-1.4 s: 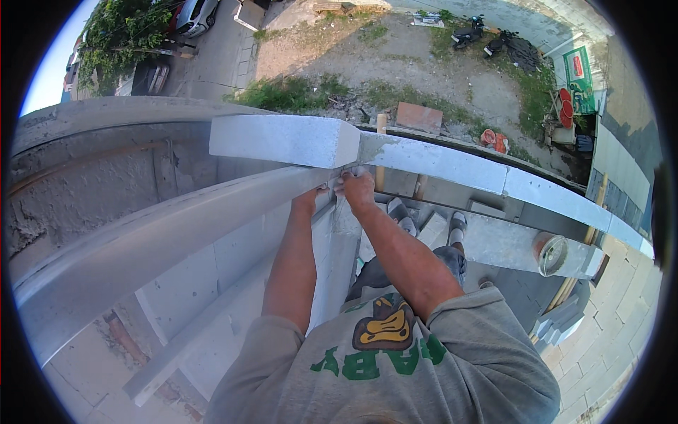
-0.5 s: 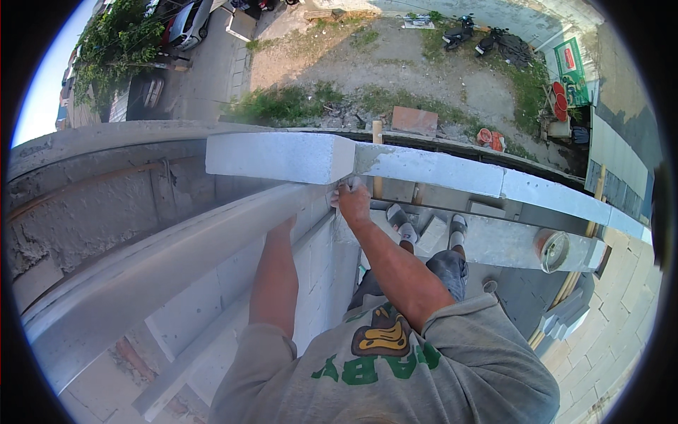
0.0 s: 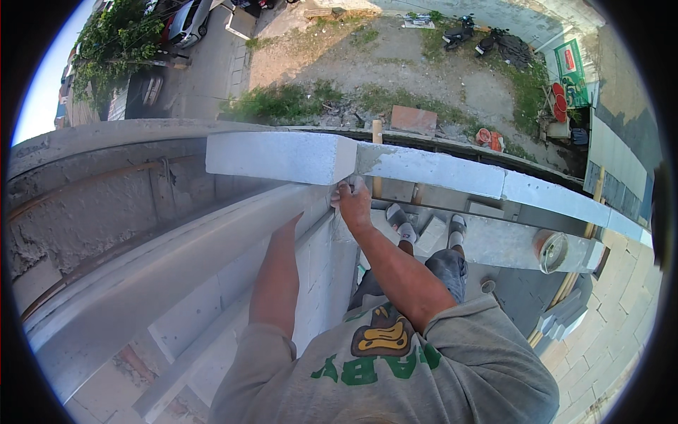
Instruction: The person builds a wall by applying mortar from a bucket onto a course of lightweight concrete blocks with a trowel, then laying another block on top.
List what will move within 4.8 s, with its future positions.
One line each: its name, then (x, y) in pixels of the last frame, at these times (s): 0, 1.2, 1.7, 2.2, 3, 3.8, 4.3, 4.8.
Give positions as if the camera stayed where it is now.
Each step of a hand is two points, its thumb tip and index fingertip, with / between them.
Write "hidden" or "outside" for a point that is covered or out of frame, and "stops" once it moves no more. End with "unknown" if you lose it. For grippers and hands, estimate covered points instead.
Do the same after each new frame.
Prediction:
thin guide string: hidden hidden hidden hidden (334, 186) (288, 216) (301, 215) (328, 188)
left hand: (295, 189)/(291, 183) (300, 176)/(300, 172) (298, 173)/(301, 168) (316, 179)/(316, 175) (310, 172)/(310, 170) (280, 176)/(282, 173) (282, 182)/(283, 180) (280, 179)/(288, 176)
right hand: (341, 184)/(341, 185) (344, 181)/(341, 183) (345, 183)/(340, 186) (345, 187)/(342, 193) (332, 204)/(328, 201) (290, 256)/(283, 246) (302, 257)/(301, 246) (334, 232)/(334, 230)

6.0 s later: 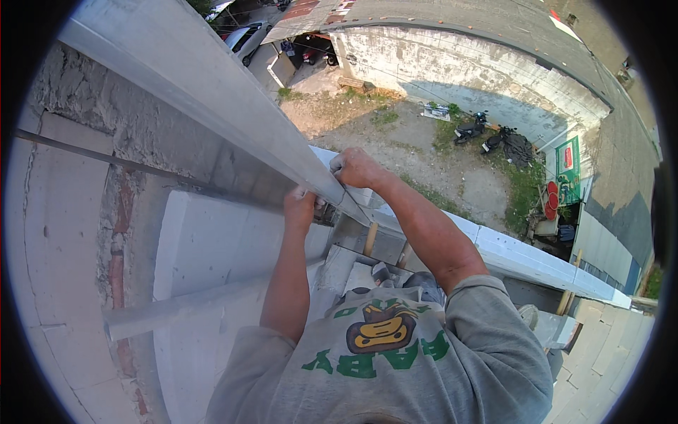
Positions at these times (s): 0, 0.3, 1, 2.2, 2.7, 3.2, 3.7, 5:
left hand: (315, 186)/(321, 186) (314, 191)/(319, 192) (324, 211)/(319, 211) (323, 205)/(330, 205) (278, 171)/(274, 175) (282, 160)/(277, 161) (276, 163)/(270, 164) (312, 222)/(310, 229)
right hand: (341, 175)/(334, 176) (350, 197)/(350, 186) (340, 209)/(346, 193) (337, 210)/(346, 189) (374, 166)/(379, 161) (355, 175)/(364, 170) (355, 176)/(362, 170) (531, 310)/(523, 317)

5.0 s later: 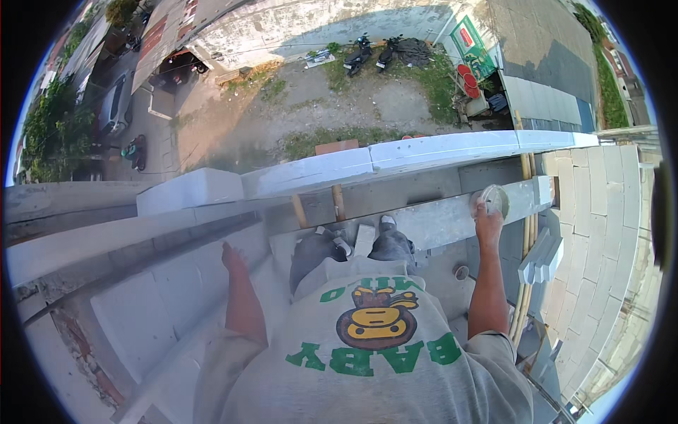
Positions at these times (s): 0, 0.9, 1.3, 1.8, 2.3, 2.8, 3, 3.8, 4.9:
wooden-handled steel trowel: (490, 201) (490, 201) (490, 201) (493, 204) (498, 209) (496, 210) (492, 204) (493, 208) (512, 175)
left hand: (221, 241)/(228, 245) (454, 201)/(440, 201) (445, 192)/(433, 192) (451, 200)/(441, 200) (463, 202)/(452, 204) (456, 201)/(446, 203) (458, 203)/(449, 205) (455, 201)/(445, 202) (459, 202)/(443, 204)
right hand: (478, 199)/(475, 210) (469, 220)/(470, 223) (475, 221)/(476, 223) (484, 209)/(481, 215) (488, 221)/(492, 221) (490, 223)/(490, 225) (485, 215)/(485, 217) (490, 227)/(490, 226) (522, 196)/(521, 194)

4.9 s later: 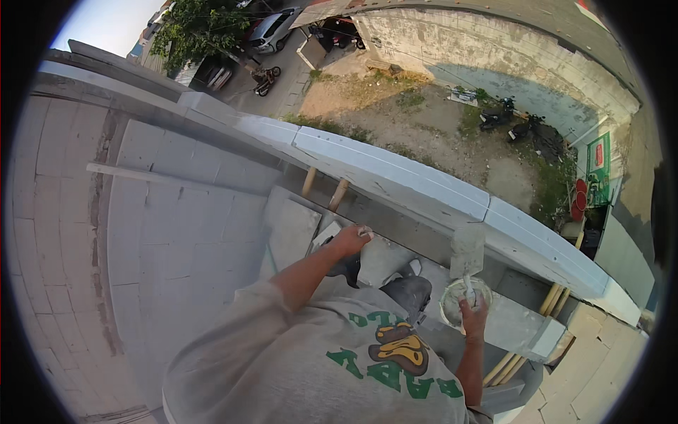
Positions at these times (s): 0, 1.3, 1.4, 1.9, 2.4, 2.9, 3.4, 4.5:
wooden-handled steel trowel: (468, 265) (248, 119) (259, 119) (308, 133) (290, 132) (244, 125) (290, 143) (253, 148)
left hand: (372, 238)/(366, 233) (301, 271)/(300, 267) (301, 270)/(302, 266) (285, 233)/(289, 237) (292, 243)/(293, 247) (293, 248)/(293, 250) (278, 232)/(282, 237) (256, 237)/(260, 239)
right hand: (462, 299)/(466, 298) (264, 135)/(268, 122) (272, 138)/(275, 123) (312, 159)/(315, 145) (294, 152)/(301, 140) (247, 130)/(261, 130) (291, 152)/(307, 156) (261, 168)/(271, 167)

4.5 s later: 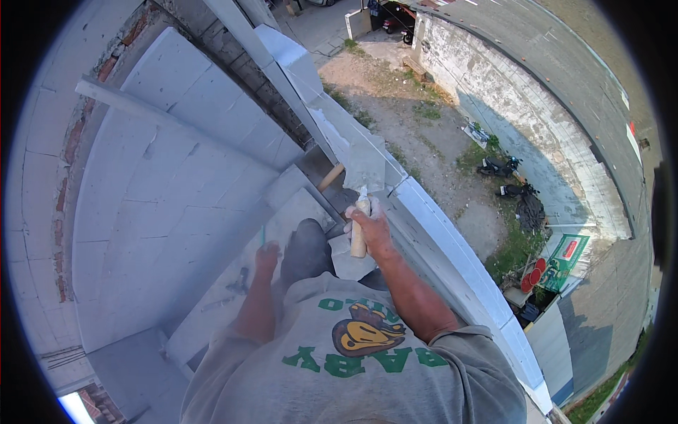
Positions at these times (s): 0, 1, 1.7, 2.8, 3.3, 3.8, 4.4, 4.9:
wooden-handled steel trowel: (363, 189) (297, 103) (310, 139) (299, 140) (293, 122) (287, 108) (291, 98) (290, 117)
left hand: (277, 244)/(277, 244) (209, 183)/(211, 182) (222, 168)/(224, 170) (232, 160)/(233, 161) (217, 169)/(220, 171) (224, 171)/(225, 173) (228, 170)/(230, 172) (230, 167)/(232, 168)
right hand: (353, 208)/(358, 205) (255, 102)/(273, 110) (284, 145)/(296, 151) (284, 156)/(288, 161) (280, 137)/(284, 140) (273, 135)/(285, 135) (268, 125)/(281, 128) (271, 139)/(280, 143)

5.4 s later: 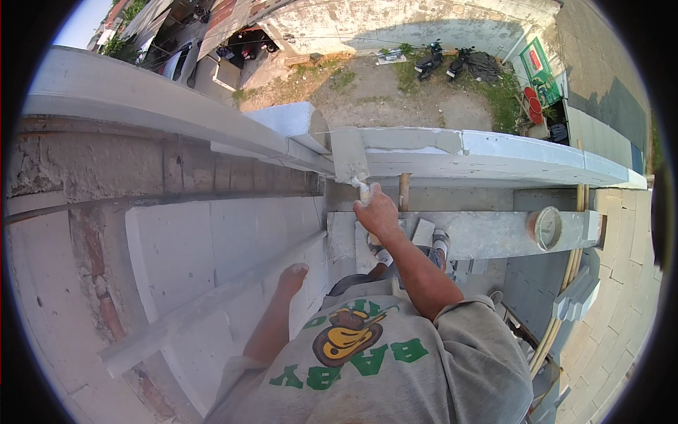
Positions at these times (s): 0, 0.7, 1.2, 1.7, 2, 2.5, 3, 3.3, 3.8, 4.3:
wooden-handled steel trowel: (353, 166) (393, 182) (413, 180) (434, 169) (443, 220) (448, 157) (473, 181) (372, 175) (345, 208) (510, 230)
left hand: (306, 267)/(306, 267) (314, 258)/(312, 259) (314, 252)/(311, 253) (318, 250)/(311, 250) (326, 242)/(322, 245) (382, 214)/(374, 214) (417, 223)/(403, 220) (362, 243)/(357, 240) (333, 251)/(332, 251) (403, 200)/(400, 196)
right hand: (360, 206)/(374, 192) (396, 224)/(404, 212) (417, 218)/(427, 208) (425, 211)/(440, 204) (437, 252)/(453, 244) (453, 195)/(460, 181) (483, 213)/(487, 201) (385, 189)/(377, 193) (362, 224)/(362, 225) (500, 241)/(498, 241)

